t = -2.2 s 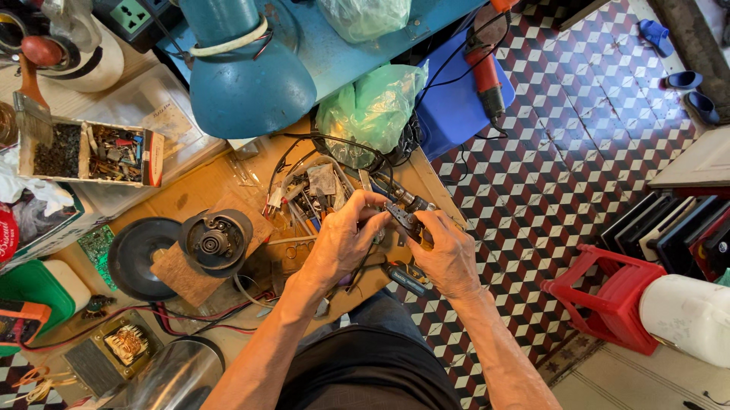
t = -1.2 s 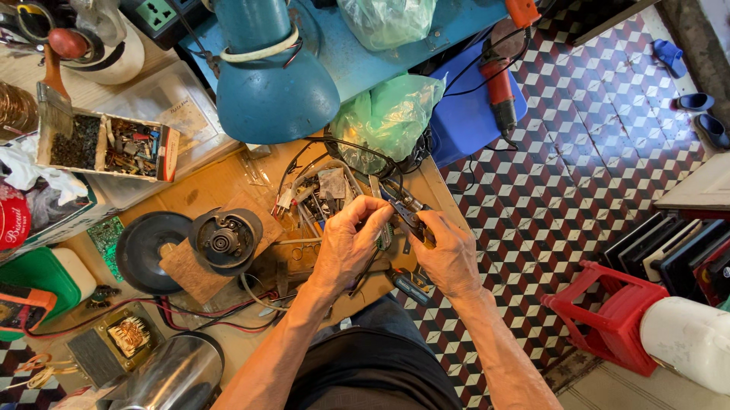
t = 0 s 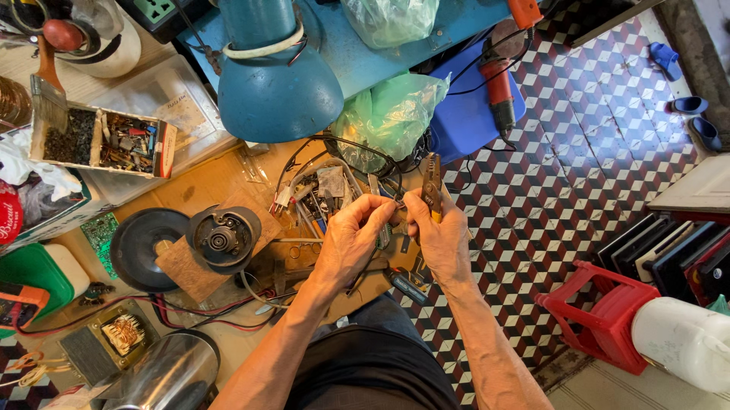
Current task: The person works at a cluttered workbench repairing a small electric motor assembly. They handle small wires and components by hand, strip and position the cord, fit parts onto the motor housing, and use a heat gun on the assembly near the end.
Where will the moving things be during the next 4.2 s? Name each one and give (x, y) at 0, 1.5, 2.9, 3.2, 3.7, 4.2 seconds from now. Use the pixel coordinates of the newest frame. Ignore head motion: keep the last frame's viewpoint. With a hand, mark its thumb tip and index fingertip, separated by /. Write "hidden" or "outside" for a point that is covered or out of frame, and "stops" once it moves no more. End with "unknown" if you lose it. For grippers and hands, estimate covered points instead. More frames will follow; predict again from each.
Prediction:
grey power cord: (261, 300) (301, 298) (286, 239) (288, 240) (283, 243) (280, 243)
yellow-handled wire stripper: (432, 194) (355, 205) (355, 205) (355, 205) (355, 205) hidden
left hand: (390, 208)/(394, 209) (315, 194)/(323, 189) (288, 146)/(295, 145) (286, 144)/(293, 148) (283, 150)/(290, 153) (299, 166)/(305, 171)
right hand: (410, 196)/(407, 202) (338, 195)/(335, 171) (309, 141)/(306, 143) (311, 133)/(311, 145) (301, 145)/(304, 144) (304, 157)/(294, 137)

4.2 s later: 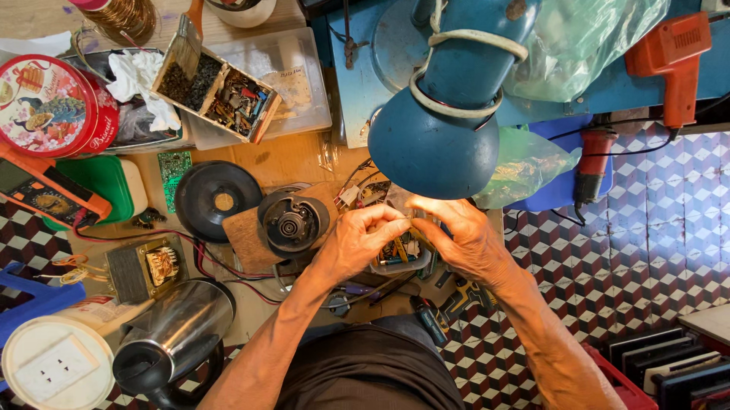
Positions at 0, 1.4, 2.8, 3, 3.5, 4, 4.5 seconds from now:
grey power cord: (363, 296) (398, 317) (312, 311) (313, 312) (309, 312) (380, 314) (377, 312)
left hand: (404, 225)/(404, 227) (439, 279)/(439, 269) (458, 272)/(458, 264) (456, 274)/(455, 267) (452, 263)/(451, 258) (439, 247)/(440, 250) (391, 238)/(397, 232)
right hand: (416, 224)/(414, 202) (459, 266)/(451, 268) (481, 275)/(483, 257) (469, 275)/(474, 260) (483, 260)/(477, 253) (457, 261)/(462, 251) (470, 247)/(459, 246)

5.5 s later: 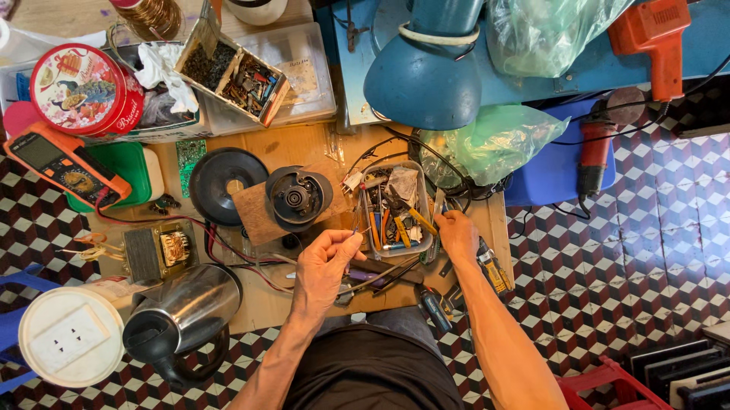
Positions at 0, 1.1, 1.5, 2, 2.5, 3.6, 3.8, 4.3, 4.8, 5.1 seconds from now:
grey power cord: (371, 280) (371, 264) (375, 262) (366, 271) (254, 278) (296, 219) (284, 175) (270, 266) (376, 184) (415, 172)
green-handled cutter: (437, 222) (414, 247) (422, 245) (428, 243) (400, 241) (400, 241) (400, 241) (400, 241) hidden hidden
left hand: (356, 239)/(358, 238) (379, 194)/(384, 200) (379, 193)/(386, 199) (362, 201)/(378, 204) (146, 231)/(171, 215) outside outside outside (232, 284)/(252, 280) (283, 218)/(249, 202)
right hand: (432, 203)/(439, 206) (407, 202)/(391, 185) (418, 197)/(394, 186) (416, 195)/(408, 188) (306, 329)/(293, 313) (463, 290)/(454, 285) (478, 280)/(467, 276) (469, 292)/(466, 296) (329, 304)/(316, 267) (374, 224)/(357, 208)

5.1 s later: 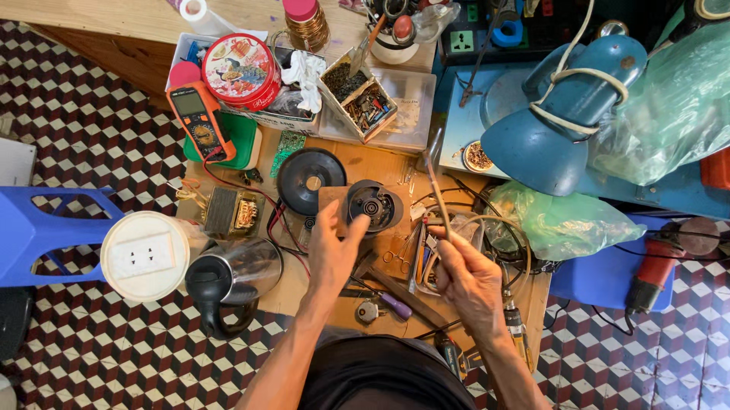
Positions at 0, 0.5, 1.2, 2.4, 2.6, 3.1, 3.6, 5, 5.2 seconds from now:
grey power cord: (490, 218) (484, 243) (443, 252) (457, 258) (457, 256) (497, 189) (426, 121) hidden hidden
round black motor housing: (374, 206) (372, 208) (365, 215) (341, 202) (355, 208) (370, 185) (346, 162) (363, 182) (362, 180)
paintbrush with orange wooden handle: (362, 50) (362, 50) (362, 50) (362, 50) (362, 50) (362, 50) (366, 19) (390, 160) (401, 154)
flat brown wooden block: (339, 206) (339, 206) (330, 203) (368, 199) stops
left hand: (364, 217)/(338, 196) (397, 230)/(365, 167) (355, 248)/(361, 208) (332, 209)/(324, 199) (336, 227)/(335, 194) (374, 204)/(365, 167) outside (364, 172)/(338, 156) (364, 175)/(338, 160)
right hand: (440, 249)/(428, 231) (452, 252)/(432, 244) (427, 271)/(409, 265) (438, 276)/(420, 270) (435, 262)/(417, 256) (434, 168)/(429, 172) (393, 153)/(405, 145) (357, 144)/(361, 143) (370, 131)/(379, 138)

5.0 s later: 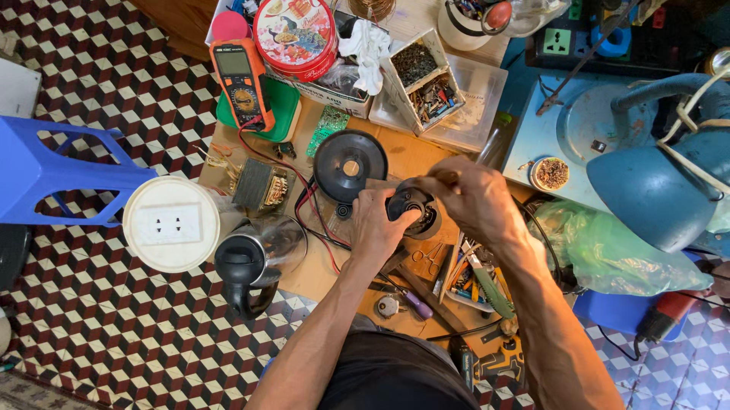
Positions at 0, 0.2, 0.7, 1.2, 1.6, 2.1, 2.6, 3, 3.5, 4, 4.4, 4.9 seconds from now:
paintbrush with orange wooden handle: (439, 186) (451, 180) (453, 216) (475, 215) (461, 200) (477, 233) (440, 255) (423, 258) (386, 300) (416, 287) stops
left hand: (423, 209)/(395, 184) (421, 211)/(393, 187) (421, 215)/(391, 193) (421, 218)/(394, 193) (421, 217)/(395, 192) (422, 224)/(392, 203) (424, 229)/(392, 202) (421, 228)/(390, 203) (419, 222)/(401, 189) (414, 235)/(418, 211) stops
right hand: (426, 186)/(429, 183) (440, 171)/(446, 176) (460, 206)/(454, 214) (483, 196)/(474, 210) (467, 182)/(464, 188) (481, 223)/(478, 226) (450, 239)/(447, 243) (432, 245)/(430, 249) (389, 288)/(391, 283) (435, 263)/(439, 258) (450, 227)/(454, 224) (459, 244)/(452, 241)

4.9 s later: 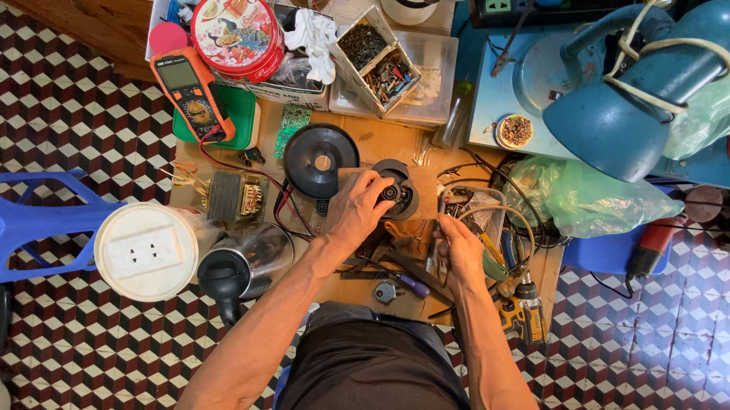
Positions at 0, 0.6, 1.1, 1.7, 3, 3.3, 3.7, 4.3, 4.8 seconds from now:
grey power cord: (510, 210) (495, 205) (509, 282) (491, 194) (484, 198) stops
left hand: (394, 201)/(392, 176) (388, 194)/(406, 172) (391, 227)/(395, 217) (400, 215)/(394, 209) (386, 210)/(384, 198) (386, 214)/(384, 202) (384, 217)/(382, 202) (384, 213)/(384, 206) (380, 216)/(379, 210)
right hand: (439, 205)/(432, 204) (504, 244)/(488, 232) (470, 216)/(463, 220) (435, 180)/(437, 178) (395, 253)/(390, 237) (393, 253)/(390, 240) (396, 255)/(392, 243) (397, 257)/(393, 252) (392, 258)/(388, 252)

